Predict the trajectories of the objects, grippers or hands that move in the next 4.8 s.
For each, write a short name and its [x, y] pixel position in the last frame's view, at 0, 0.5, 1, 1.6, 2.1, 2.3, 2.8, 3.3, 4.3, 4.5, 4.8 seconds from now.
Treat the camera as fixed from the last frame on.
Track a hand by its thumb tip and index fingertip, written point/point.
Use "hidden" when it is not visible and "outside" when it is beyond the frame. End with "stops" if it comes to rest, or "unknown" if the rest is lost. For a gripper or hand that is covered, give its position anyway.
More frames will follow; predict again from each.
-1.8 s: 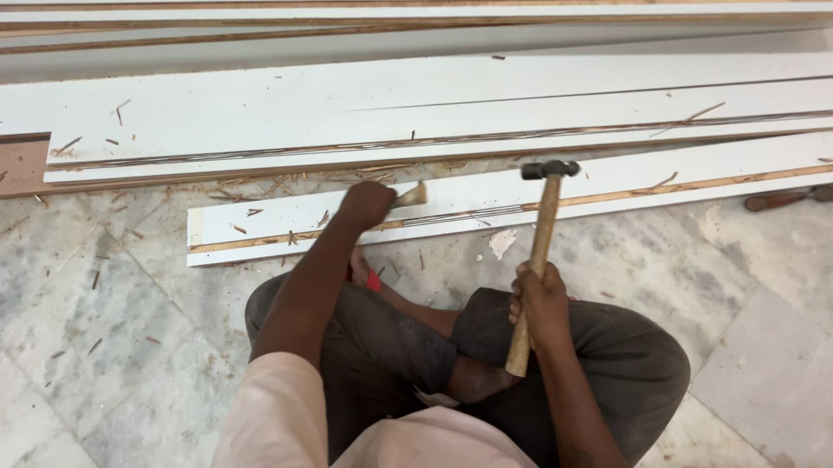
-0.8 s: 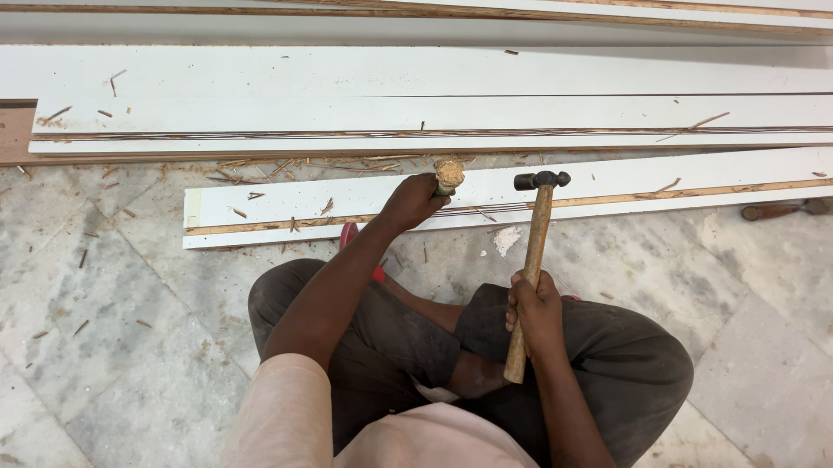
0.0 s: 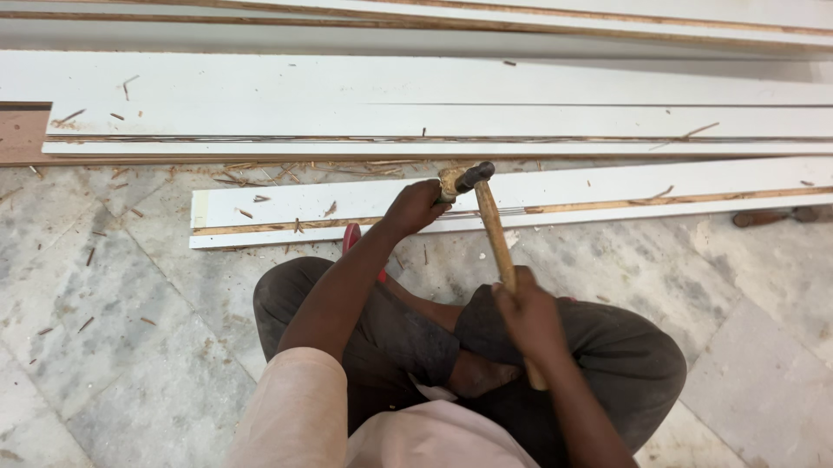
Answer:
ball-peen hammer with wooden handle: [501, 250] [512, 250] [573, 230] [540, 259] [521, 255] [539, 253] [533, 253] [532, 252] [505, 243] [523, 253] [545, 247]
chisel with worn pale wooden handle: [444, 195] [446, 193] [452, 196] [465, 209] [435, 213] [399, 192] [443, 192] [444, 193] [453, 193] [463, 196] [474, 203]
left hand: [449, 207]/[436, 202] [450, 209]/[439, 200] [449, 210]/[446, 198] [453, 212]/[456, 208] [425, 216]/[430, 215] [396, 203]/[397, 196] [446, 205]/[436, 198] [448, 204]/[436, 198] [451, 207]/[445, 198] [458, 210]/[454, 201] [462, 214]/[464, 206]
right hand: [495, 284]/[506, 283] [503, 278]/[513, 279] [530, 277]/[537, 269] [524, 284]/[525, 288] [508, 280]/[508, 283] [521, 280]/[520, 279] [516, 280]/[516, 283] [515, 279]/[517, 281] [497, 274]/[504, 275] [507, 283]/[509, 287] [515, 278]/[515, 281]

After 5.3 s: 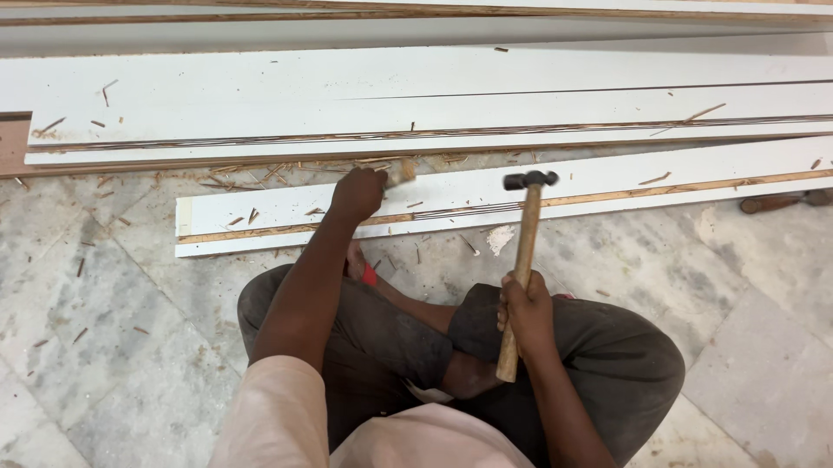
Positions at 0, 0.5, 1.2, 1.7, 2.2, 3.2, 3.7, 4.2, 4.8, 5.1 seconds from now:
ball-peen hammer with wooden handle: [525, 248] [520, 247] [518, 244] [516, 243] [523, 251] [556, 246] [558, 242] [552, 243] [493, 266] [520, 252]
chisel with worn pale wooden handle: [383, 181] [447, 184] [456, 194] [457, 188] [458, 193] [453, 195] [473, 189] [462, 192] [438, 210] [372, 189]
left hand: [383, 194]/[383, 184] [454, 193]/[449, 186] [459, 204]/[450, 198] [460, 202]/[449, 196] [458, 208]/[454, 198] [444, 206]/[445, 200] [466, 205]/[462, 194] [453, 207]/[452, 197] [421, 217]/[429, 214] [373, 199]/[379, 186]
right hand: [505, 279]/[507, 281] [502, 278]/[504, 280] [500, 279]/[503, 279] [509, 281]/[519, 278] [508, 285]/[515, 284] [533, 282]/[536, 282] [533, 278]/[535, 277] [528, 280]/[530, 279] [480, 291]/[485, 297] [501, 281]/[503, 283]

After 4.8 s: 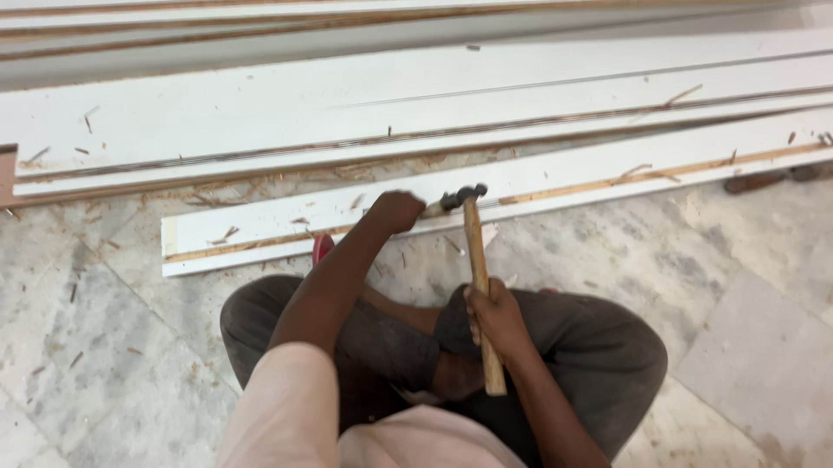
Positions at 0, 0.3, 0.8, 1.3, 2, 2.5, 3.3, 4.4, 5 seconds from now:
ball-peen hammer with wooden handle: [479, 264] [505, 248] [493, 258] [489, 260] [502, 257] [492, 262] [508, 216] [472, 248] [448, 268]
chisel with worn pale wooden handle: [428, 211] [360, 194] [401, 182] [391, 170] [379, 176] [390, 195] [394, 208] [400, 217] [394, 221]
left hand: [412, 218]/[419, 215] [362, 203]/[367, 191] [407, 192]/[401, 183] [406, 179]/[410, 167] [394, 188]/[382, 167] [394, 205]/[380, 202] [392, 220]/[387, 210] [395, 228]/[399, 212] [388, 228]/[397, 213]
right hand: [468, 289]/[473, 295] [487, 278]/[491, 280] [478, 284]/[482, 288] [478, 288]/[479, 287] [494, 286]/[493, 290] [481, 289]/[481, 289] [484, 272]/[491, 257] [456, 289]/[459, 283] [436, 301]/[438, 295]

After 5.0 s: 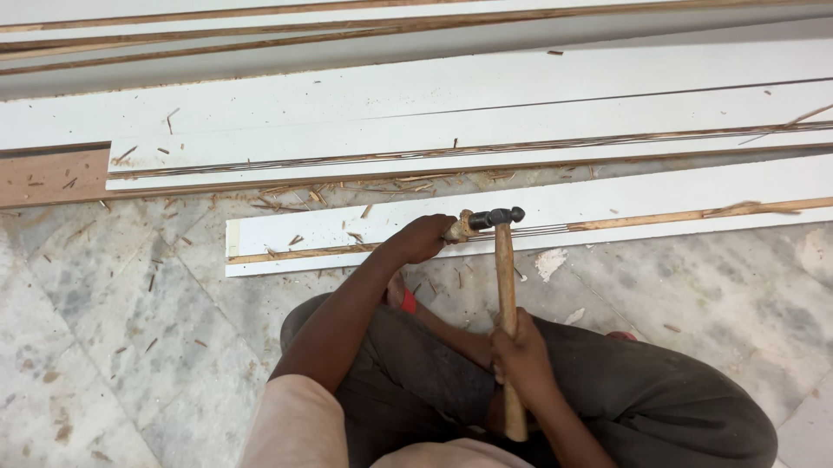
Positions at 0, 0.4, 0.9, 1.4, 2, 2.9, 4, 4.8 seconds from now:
ball-peen hammer with wooden handle: [506, 295] [495, 304] [600, 265] [585, 267] [580, 267] [581, 269] outside [606, 262]
chisel with worn pale wooden handle: [452, 233] [436, 237] [486, 200] [509, 202] stops
left hand: [445, 241]/[455, 224] [425, 243]/[436, 234] [499, 211]/[503, 204] [516, 215]/[519, 205] [514, 217]/[519, 211] [519, 214]/[521, 207] [517, 218]/[509, 211] [520, 218]/[514, 210]
right hand: [490, 330]/[493, 323] [484, 335]/[485, 328] [561, 302]/[569, 298] [553, 302]/[561, 296] [550, 304]/[558, 295] [553, 315]/[560, 304] outside [581, 321]/[592, 310]

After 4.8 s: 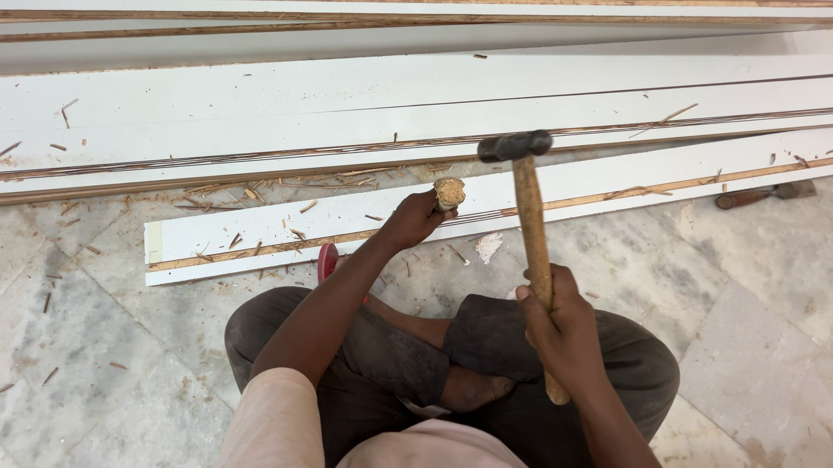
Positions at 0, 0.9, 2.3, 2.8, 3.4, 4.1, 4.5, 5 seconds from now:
ball-peen hammer with wooden handle: [535, 239] [543, 240] [549, 248] [812, 332] [578, 242] [562, 249] [815, 327] [699, 208]
chisel with worn pale wooden handle: [444, 203] [449, 206] [454, 199] [464, 201] [442, 187] [456, 196] stops
left hand: [453, 212]/[446, 207] [450, 214]/[446, 195] [464, 207]/[452, 206] [468, 211]/[456, 207] [453, 199]/[447, 195] [463, 206]/[452, 202] [464, 203]/[457, 191] [465, 205]/[457, 197]
right hand: [520, 292]/[527, 282] [531, 272]/[533, 276] [530, 293]/[530, 288] [768, 300]/[739, 306] [558, 281]/[559, 283] [542, 290]/[544, 295] [766, 303]/[769, 297] [638, 293]/[640, 286]

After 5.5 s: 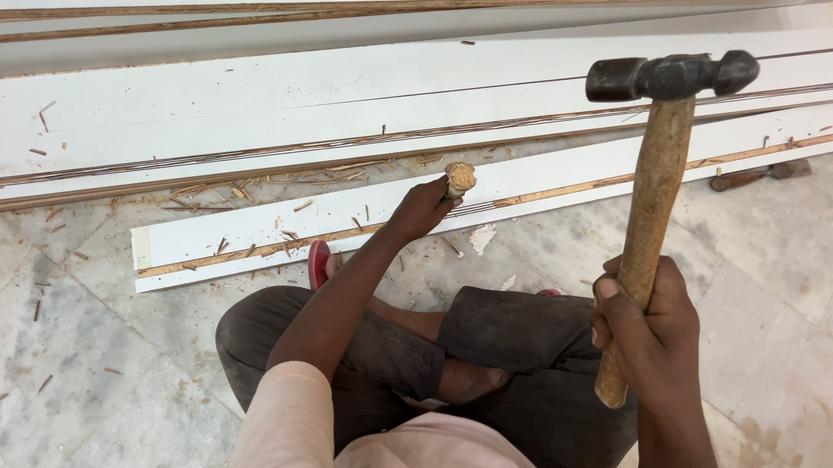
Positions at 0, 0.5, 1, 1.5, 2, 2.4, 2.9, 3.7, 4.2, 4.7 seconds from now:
ball-peen hammer with wooden handle: [652, 202] [602, 239] [765, 202] [599, 242] [579, 246] [586, 244] [774, 272] [548, 249] [569, 245] [576, 241]
chisel with worn pale wooden handle: [454, 189] [457, 189] [457, 190] [455, 196] [454, 189] [452, 189] [458, 190] [478, 194] [455, 201] [463, 185]
left hand: [461, 198]/[451, 193] [462, 200]/[451, 196] [461, 201]/[451, 196] [460, 208]/[453, 197] [460, 200]/[451, 195] [458, 201]/[447, 197] [462, 201]/[452, 196] [473, 207]/[473, 196] [448, 209]/[446, 203] [465, 196]/[460, 177]
right hand: [610, 282]/[611, 273] [570, 300]/[571, 302] [655, 308]/[647, 303] [579, 296]/[581, 301] [559, 297]/[558, 308] [565, 300]/[565, 311] [650, 315]/[637, 300] [535, 288]/[532, 297] [542, 284]/[541, 297] [554, 283]/[549, 289]

